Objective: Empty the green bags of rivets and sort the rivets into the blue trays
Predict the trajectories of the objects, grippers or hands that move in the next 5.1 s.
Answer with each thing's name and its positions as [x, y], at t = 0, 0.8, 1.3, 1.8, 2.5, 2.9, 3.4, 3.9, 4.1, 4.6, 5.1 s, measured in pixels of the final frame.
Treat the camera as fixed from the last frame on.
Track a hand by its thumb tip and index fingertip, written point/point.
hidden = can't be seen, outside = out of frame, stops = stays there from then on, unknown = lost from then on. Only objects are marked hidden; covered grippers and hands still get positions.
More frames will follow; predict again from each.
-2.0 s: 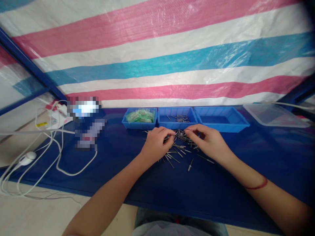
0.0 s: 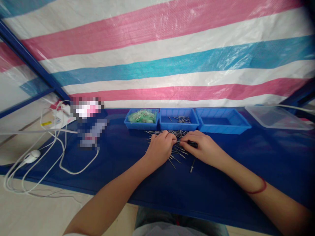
metal rivet: hidden [181, 137] [180, 135] [187, 120] hidden hidden hidden hidden hidden hidden hidden
metal rivet: hidden hidden hidden hidden hidden [179, 140] [181, 138] [181, 138] [182, 130] hidden hidden
left hand: [175, 141]/[174, 143] [184, 142]/[182, 142] [180, 138]/[178, 137] [176, 145]/[181, 146] [177, 145]/[175, 145] [178, 139]/[177, 141] [181, 141]/[181, 142] [183, 142]/[179, 142] [179, 138]/[177, 136] [197, 150]/[197, 151] [201, 150]/[202, 151]
right hand: [182, 143]/[181, 146] [184, 139]/[183, 140] [186, 137]/[183, 138] [193, 122]/[194, 122] [188, 135]/[185, 136] [182, 142]/[182, 145] [184, 138]/[184, 139] [185, 138]/[184, 140] [187, 132]/[185, 134] [195, 123]/[193, 119] [197, 126]/[193, 124]

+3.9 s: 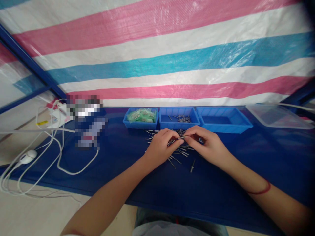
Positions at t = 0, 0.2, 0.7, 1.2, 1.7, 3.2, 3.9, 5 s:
metal rivet: [182, 138] [183, 130] hidden hidden hidden hidden hidden hidden
metal rivet: hidden hidden hidden hidden [186, 132] [183, 139] [182, 131] hidden
left hand: [183, 142]/[180, 142] [179, 138]/[177, 136] [198, 150]/[197, 150] [202, 150]/[202, 151] [184, 133]/[185, 132] [186, 144]/[186, 147] [179, 137]/[179, 133] [187, 152]/[190, 152]
right hand: [186, 138]/[185, 140] [188, 132]/[186, 134] [196, 123]/[194, 118] [198, 126]/[194, 124] [186, 136]/[186, 135] [184, 141]/[182, 139] [189, 134]/[185, 135] [205, 147]/[205, 150]

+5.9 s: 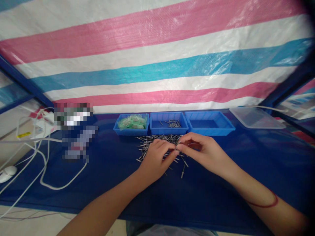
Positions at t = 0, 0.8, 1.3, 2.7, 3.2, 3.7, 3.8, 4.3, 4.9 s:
metal rivet: [177, 148] [177, 129] hidden hidden hidden hidden hidden hidden hidden
metal rivet: hidden hidden hidden hidden [178, 139] [177, 141] [177, 139] [179, 124] hidden
left hand: [178, 153]/[176, 152] [172, 147]/[173, 140] [184, 159]/[188, 156] [177, 149]/[178, 149] [176, 143]/[178, 143] [179, 144]/[176, 145] [177, 143]/[175, 144] [174, 142]/[174, 140] [175, 152]/[174, 152]
right hand: [179, 147]/[178, 147] [184, 134]/[179, 134] [191, 128]/[189, 131] [185, 138]/[185, 144] [181, 142]/[179, 144] [182, 142]/[179, 142] [182, 141]/[178, 141] [182, 130]/[181, 130] [183, 135]/[182, 139]

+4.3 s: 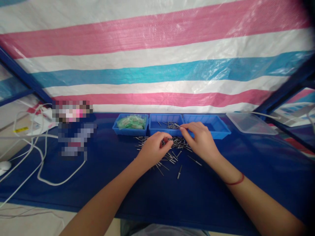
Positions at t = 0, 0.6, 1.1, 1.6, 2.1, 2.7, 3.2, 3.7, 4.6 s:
left hand: [172, 143]/[172, 141] [172, 153]/[171, 153] [171, 142]/[171, 144] [173, 142]/[174, 143] [178, 145]/[178, 144] [175, 142]/[173, 141] [183, 157]/[179, 153] [180, 148]/[178, 147] [174, 141]/[173, 135]
right hand: [181, 131]/[179, 132] [181, 137]/[180, 140] [177, 140]/[177, 141] [177, 141]/[178, 143] [180, 142]/[178, 142] [179, 142]/[177, 145] [180, 131]/[181, 131] [182, 138]/[180, 141] [178, 139]/[176, 147]

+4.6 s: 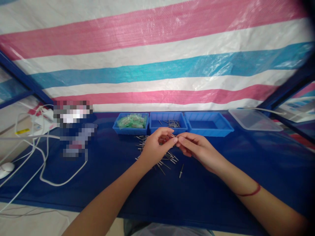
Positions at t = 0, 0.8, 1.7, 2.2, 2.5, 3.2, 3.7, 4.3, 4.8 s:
metal rivet: [176, 137] [178, 136] [178, 120] hidden hidden hidden hidden hidden hidden
left hand: [175, 140]/[174, 133] [176, 139]/[177, 138] [170, 140]/[174, 137] [173, 145]/[174, 143] [179, 147]/[175, 145] [179, 148]/[178, 148] [175, 139]/[177, 140] [179, 142]/[178, 139] [179, 142]/[181, 142]
right hand: [179, 138]/[178, 146] [180, 139]/[177, 139] [184, 127]/[179, 120] [188, 134]/[182, 130] [186, 136]/[180, 133] [183, 138]/[178, 136] [182, 139]/[176, 138] [180, 139]/[178, 139] [181, 140]/[178, 139]

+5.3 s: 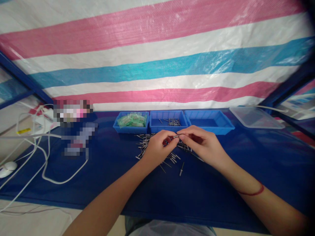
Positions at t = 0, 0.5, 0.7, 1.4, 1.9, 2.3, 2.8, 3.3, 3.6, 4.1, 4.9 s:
metal rivet: [178, 135] [177, 121] hidden hidden hidden hidden hidden hidden hidden hidden hidden
left hand: [178, 140]/[178, 139] [170, 135]/[171, 136] [169, 146]/[172, 146] [175, 142]/[173, 141] [175, 140]/[174, 141] [173, 136]/[174, 139] [176, 138]/[176, 138] [174, 136]/[174, 135] [173, 135]/[174, 138] [172, 142]/[176, 142] [181, 141]/[179, 141]
right hand: [181, 137]/[177, 137] [183, 126]/[180, 122] [184, 130]/[181, 123] [180, 137]/[176, 133] [181, 137]/[177, 135] [176, 141]/[174, 140] [177, 140]/[175, 142] [176, 137]/[177, 139] [179, 138]/[179, 138] [185, 125]/[185, 121] [184, 132]/[181, 131]

